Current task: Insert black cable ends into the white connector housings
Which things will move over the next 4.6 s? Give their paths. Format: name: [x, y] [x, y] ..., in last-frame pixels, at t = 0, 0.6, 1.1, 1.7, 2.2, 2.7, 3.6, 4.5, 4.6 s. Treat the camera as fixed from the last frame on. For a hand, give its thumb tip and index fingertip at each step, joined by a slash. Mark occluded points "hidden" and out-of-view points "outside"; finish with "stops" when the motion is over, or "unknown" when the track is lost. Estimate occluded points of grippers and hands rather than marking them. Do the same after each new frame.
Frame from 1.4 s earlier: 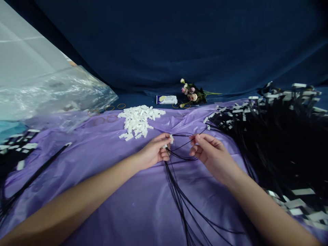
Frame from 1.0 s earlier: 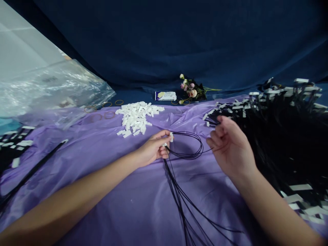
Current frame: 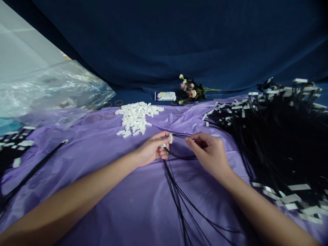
right hand: [188, 140]/[188, 144] [189, 139]/[188, 141] [187, 143]/[183, 142] [175, 159]/[171, 160] [182, 149]/[180, 147] [244, 112]/[226, 117] [185, 140]/[186, 146] [186, 139]/[188, 149] [184, 141]/[185, 147]

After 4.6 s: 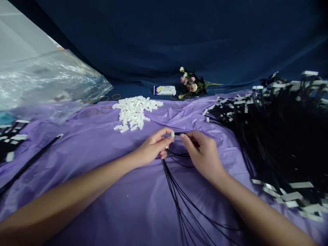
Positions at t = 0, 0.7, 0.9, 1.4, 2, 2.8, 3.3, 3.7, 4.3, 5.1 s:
black cable bundle with white connectors: [173, 153] [170, 145] [168, 140] [168, 149] [163, 150] [164, 147] [166, 154] [167, 155] [168, 157] [168, 158]
left hand: [175, 138]/[175, 138] [167, 128]/[166, 130] [163, 125]/[163, 128] [167, 127]/[166, 129] [166, 127]/[163, 131] [165, 126]/[163, 130] [167, 131]/[167, 134] [168, 131]/[168, 137] [171, 136]/[171, 137] [171, 137]/[172, 137]
right hand: [183, 137]/[184, 143] [186, 144]/[184, 139] [170, 157]/[172, 157] [167, 165]/[168, 170] [168, 168]/[167, 169] [196, 136]/[190, 139] [187, 142]/[186, 142] [184, 144]/[183, 145] stops

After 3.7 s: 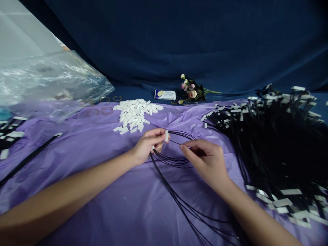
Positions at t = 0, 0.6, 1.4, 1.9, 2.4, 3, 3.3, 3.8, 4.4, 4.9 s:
black cable bundle with white connectors: [166, 159] [167, 161] [167, 161] [167, 162] [168, 161] [168, 161] [167, 158] [165, 152] stops
left hand: [168, 135]/[167, 140] [171, 139]/[171, 141] [170, 141]/[171, 141] [172, 142]/[172, 142] [171, 143]/[171, 143] [172, 143]/[172, 142] [169, 135]/[169, 136] [164, 129]/[164, 134] stops
right hand: [183, 148]/[182, 149] [183, 147]/[181, 151] [183, 149]/[181, 151] [182, 149]/[179, 152] [182, 150]/[179, 152] [181, 150]/[178, 151] [188, 147]/[187, 143] [167, 175]/[165, 176] [169, 172]/[167, 177] [170, 175]/[167, 173]

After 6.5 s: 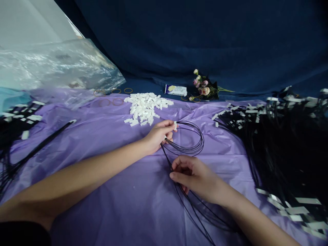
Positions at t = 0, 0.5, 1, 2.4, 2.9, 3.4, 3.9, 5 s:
black cable bundle with white connectors: [176, 147] [175, 146] [176, 147] [175, 145] [177, 149] [180, 152] stops
left hand: [178, 124]/[176, 130] [177, 124]/[175, 130] [178, 124]/[176, 130] [178, 124]/[175, 130] [180, 127]/[177, 131] [182, 129]/[182, 131] [183, 132]/[183, 132] [181, 132]/[181, 130]
right hand: [170, 176]/[173, 175] [174, 165]/[174, 162] [173, 174]/[172, 171] [200, 147]/[192, 146] [228, 126]/[223, 127] [199, 141]/[195, 147] [198, 142]/[194, 149] [199, 141]/[195, 150]

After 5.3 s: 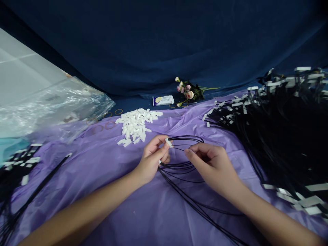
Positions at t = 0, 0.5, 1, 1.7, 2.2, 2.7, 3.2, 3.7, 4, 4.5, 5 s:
black cable bundle with white connectors: [172, 167] [172, 167] [175, 169] [174, 171] [174, 171] [173, 168] [164, 153] [159, 149] [157, 149] [157, 149] [163, 150]
left hand: [169, 145]/[169, 142] [170, 145]/[171, 142] [171, 148]/[173, 144] [173, 150]/[175, 147] [173, 150]/[175, 146] [174, 146]/[174, 145] [159, 133]/[159, 133] [157, 133]/[158, 134] [157, 134]/[158, 134] [156, 133]/[159, 134] [159, 132]/[161, 136]
right hand: [186, 151]/[187, 160] [187, 151]/[188, 160] [186, 153]/[186, 161] [184, 154]/[183, 162] [184, 154]/[181, 162] [182, 154]/[182, 160] [181, 176]/[182, 180] [167, 202]/[167, 198] [163, 211]/[165, 213] [186, 162]/[181, 161] [210, 148]/[198, 152]

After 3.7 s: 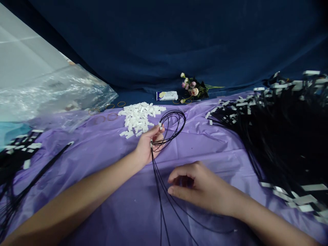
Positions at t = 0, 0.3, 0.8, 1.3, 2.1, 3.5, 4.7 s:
black cable bundle with white connectors: [161, 142] [161, 142] [160, 142] [167, 143] [174, 159] [175, 162] [169, 148]
left hand: [160, 127]/[162, 128] [160, 127]/[162, 128] [160, 127]/[162, 128] [162, 126]/[164, 130] [175, 137]/[176, 138] [176, 137]/[177, 139] [165, 126]/[166, 132]
right hand: [169, 192]/[168, 189] [164, 200]/[166, 202] [189, 155]/[184, 154] [216, 142]/[203, 145] [190, 147]/[188, 150] [189, 147]/[186, 145] [179, 172]/[170, 173]

